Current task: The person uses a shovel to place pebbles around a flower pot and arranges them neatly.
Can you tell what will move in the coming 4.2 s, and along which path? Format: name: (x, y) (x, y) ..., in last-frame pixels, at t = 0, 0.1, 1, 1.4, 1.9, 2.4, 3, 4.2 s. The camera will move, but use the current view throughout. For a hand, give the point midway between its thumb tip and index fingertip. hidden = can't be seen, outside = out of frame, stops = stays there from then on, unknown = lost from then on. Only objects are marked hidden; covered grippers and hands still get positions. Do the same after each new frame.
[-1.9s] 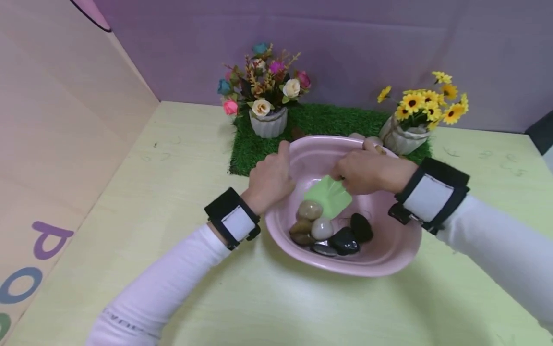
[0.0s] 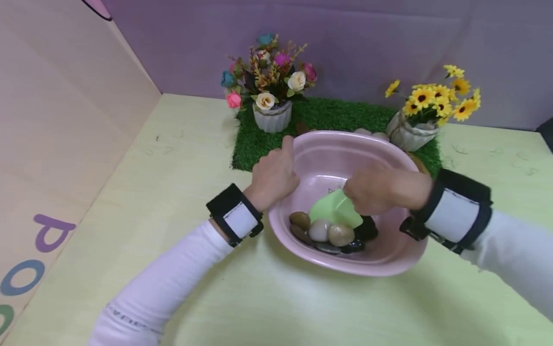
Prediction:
small green shovel: (335, 211) (335, 212) (338, 220) (332, 215) (321, 208) (322, 216) (330, 214) (339, 155)
white pebble: (320, 231) (319, 230) (309, 222) (301, 213) (297, 202) (298, 212) (309, 210) (318, 147)
beige pebble: (341, 235) (340, 235) (328, 240) (317, 234) (307, 221) (313, 232) (338, 217) (349, 156)
round brown pebble: (299, 221) (299, 221) (301, 210) hidden hidden hidden hidden (300, 212)

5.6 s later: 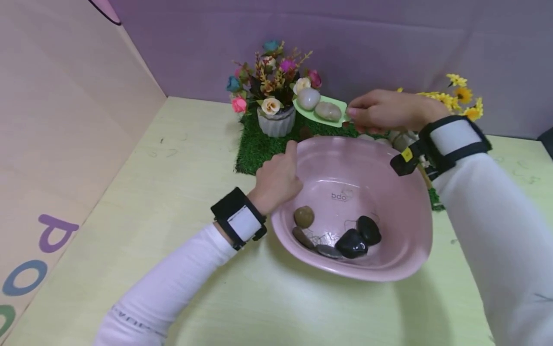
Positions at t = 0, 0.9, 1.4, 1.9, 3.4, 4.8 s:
small green shovel: (321, 110) (317, 114) (320, 120) (319, 131) (317, 135) (333, 110)
white pebble: (308, 98) (305, 105) (307, 111) (305, 129) (278, 143) (278, 143)
beige pebble: (327, 111) (322, 117) (324, 123) (324, 133) (301, 136) hidden
right hand: (351, 123) (341, 124) (344, 128) (343, 138) (337, 138) (364, 110)

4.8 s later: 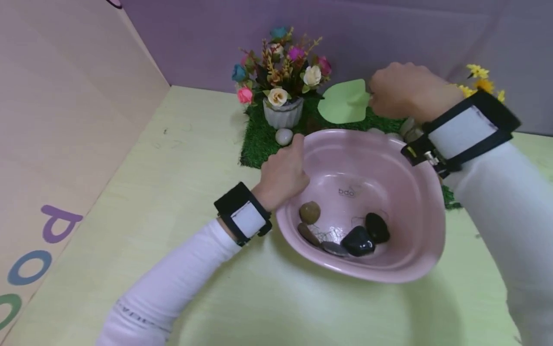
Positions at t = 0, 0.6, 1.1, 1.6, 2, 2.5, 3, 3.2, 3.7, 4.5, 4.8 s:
small green shovel: (344, 103) (360, 120) (388, 170) (394, 188) (393, 195) (401, 213) (404, 206) (399, 218) (386, 231) (357, 218) (346, 214)
glossy angular black pebble: (358, 241) (358, 241) (358, 241) (358, 241) (358, 241) (358, 241) (358, 241) (347, 240) (339, 238) (327, 220) (326, 218)
oval black pebble: (377, 228) (377, 228) (377, 228) (377, 228) (377, 228) (375, 231) (373, 229) (367, 235) (363, 242) (338, 238) (339, 237)
flat gray pebble: (334, 249) (334, 249) (334, 249) (334, 249) (334, 249) (334, 249) (334, 249) (326, 243) (319, 237) stops
right hand: (377, 102) (408, 101) (420, 157) (421, 187) (424, 185) (429, 206) (434, 202) (422, 207) (404, 207) (380, 198) (358, 195)

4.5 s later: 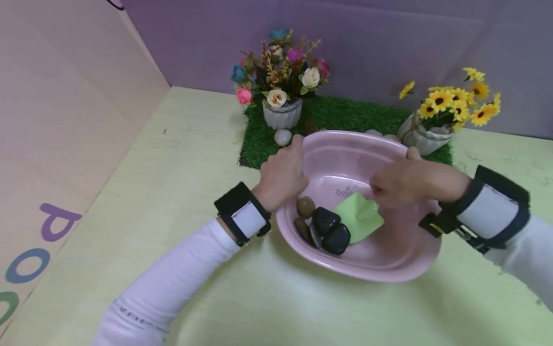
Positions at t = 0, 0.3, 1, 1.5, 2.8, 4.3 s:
small green shovel: (355, 218) (344, 215) (340, 217) (341, 212) (355, 183) (320, 115)
glossy angular black pebble: (325, 220) (324, 218) (322, 221) (324, 207) (339, 174) (310, 100)
oval black pebble: (336, 238) (337, 238) (338, 238) (338, 228) (355, 199) (316, 123)
flat gray pebble: (314, 235) (315, 237) (314, 240) (309, 232) (339, 235) (339, 235)
right hand: (378, 198) (356, 196) (351, 200) (356, 195) (376, 166) (351, 109)

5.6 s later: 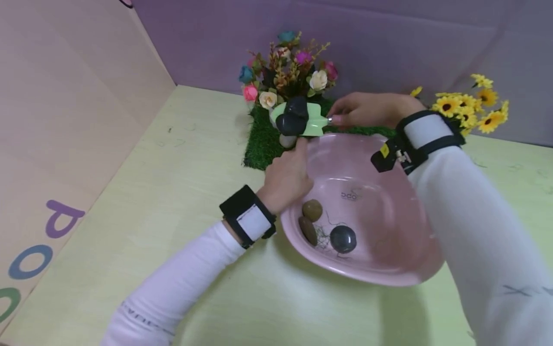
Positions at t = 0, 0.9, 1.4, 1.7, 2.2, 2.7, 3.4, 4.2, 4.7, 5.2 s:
small green shovel: hidden (299, 126) (311, 133) (325, 132) (323, 134) (318, 135) (319, 133) (324, 131) (369, 115) (381, 100)
glossy angular black pebble: hidden (295, 118) (309, 129) (316, 130) (311, 132) (301, 132) stops
oval black pebble: hidden (289, 133) (300, 140) (298, 141) (294, 142) (290, 143) stops

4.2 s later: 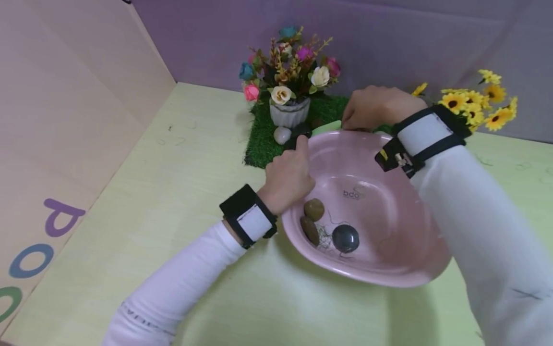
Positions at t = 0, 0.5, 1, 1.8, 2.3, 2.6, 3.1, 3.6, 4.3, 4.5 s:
small green shovel: (326, 129) (372, 112) (385, 97) (341, 176) (334, 182) (335, 183) (330, 204) (336, 218) (349, 226) (349, 227)
round brown pebble: (314, 209) (314, 209) (314, 209) (314, 209) (314, 209) (314, 209) (316, 225) (318, 230) (327, 237) (327, 236)
flat dark brown pebble: (309, 230) (309, 230) (309, 230) (309, 230) (309, 230) (309, 230) (318, 240) (325, 245) (346, 245) (349, 246)
right hand: (344, 129) (398, 103) (428, 83) (356, 153) (349, 163) (352, 166) (345, 186) (348, 200) (364, 208) (363, 210)

